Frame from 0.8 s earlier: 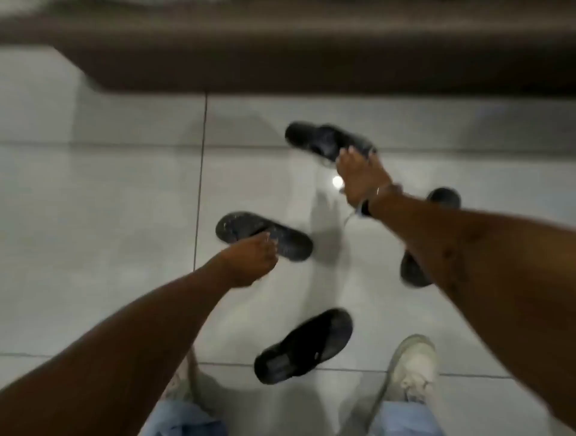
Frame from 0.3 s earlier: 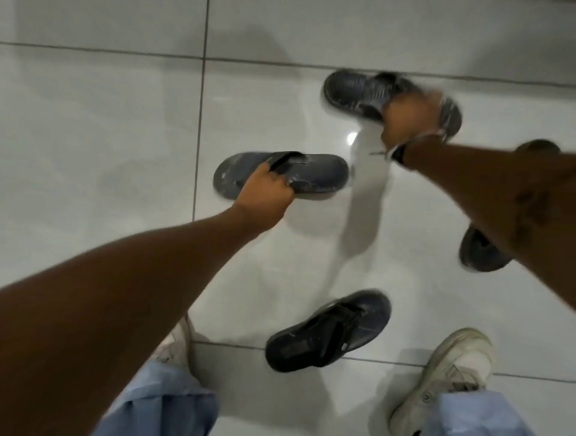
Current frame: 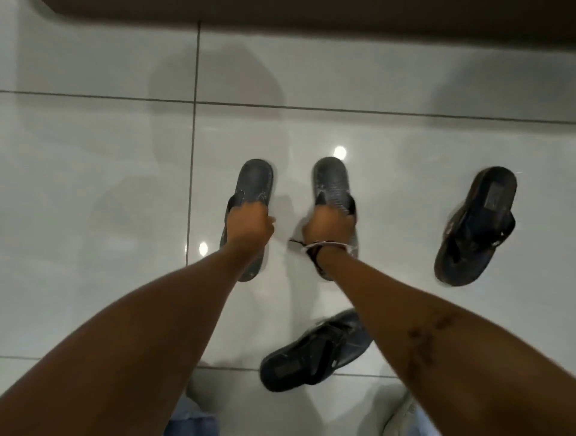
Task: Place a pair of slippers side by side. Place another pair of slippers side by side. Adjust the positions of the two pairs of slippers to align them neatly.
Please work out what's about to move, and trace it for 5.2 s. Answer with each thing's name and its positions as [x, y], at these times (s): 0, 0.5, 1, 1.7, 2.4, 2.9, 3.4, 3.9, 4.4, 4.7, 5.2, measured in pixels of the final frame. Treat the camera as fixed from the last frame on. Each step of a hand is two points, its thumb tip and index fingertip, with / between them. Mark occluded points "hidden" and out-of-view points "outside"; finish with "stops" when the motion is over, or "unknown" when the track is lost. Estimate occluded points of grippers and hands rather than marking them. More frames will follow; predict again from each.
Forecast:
grey patterned flip-flop: [248, 218] [253, 219] [253, 219] [253, 219] [253, 219] [252, 215] [239, 211] [171, 162] stops
grey patterned flip-flop: [334, 216] [313, 220] [313, 220] [313, 220] [313, 220] [308, 222] [282, 212] [214, 162] stops
black flip-flop with metal stud: [319, 351] [319, 351] [331, 357] [455, 249] [431, 224] [431, 224] [431, 224] [431, 224] [431, 224] [431, 224] [429, 229]
black flip-flop with metal stud: [477, 226] [477, 226] [488, 226] [544, 231] [489, 236] stops
left hand: [272, 215]/[262, 224] [292, 238]/[284, 246] [356, 343]/[342, 344] [499, 254]/[479, 251] [404, 218]/[386, 215] [291, 217]/[275, 221] [263, 203]/[258, 207] [199, 141]/[179, 150] [203, 144]/[183, 152] [205, 145]/[186, 158] [382, 210]/[364, 176]
right hand: [317, 219]/[323, 207] [380, 218]/[383, 212] [479, 222]/[464, 233] [537, 256]/[544, 264] [457, 239]/[460, 223] [343, 250]/[361, 209] [327, 238]/[341, 199] [315, 245]/[328, 193] [314, 250]/[328, 193] [316, 236]/[342, 190] [459, 245]/[462, 251]

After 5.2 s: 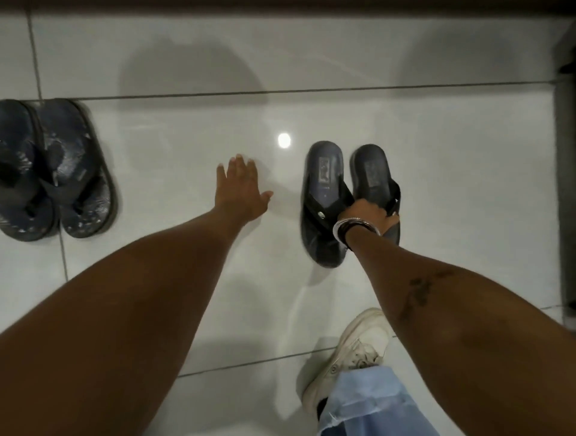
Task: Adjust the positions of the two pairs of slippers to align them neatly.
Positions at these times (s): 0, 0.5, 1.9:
black flip-flop with metal stud: [325, 203] [341, 164] [328, 151]
black flip-flop with metal stud: [376, 200] [383, 154] [378, 150]
left hand: [268, 191]/[246, 159] [273, 199]/[244, 166] [265, 175]/[248, 146]
right hand: [348, 214]/[351, 220] [359, 168]/[365, 161] [358, 152]/[358, 150]

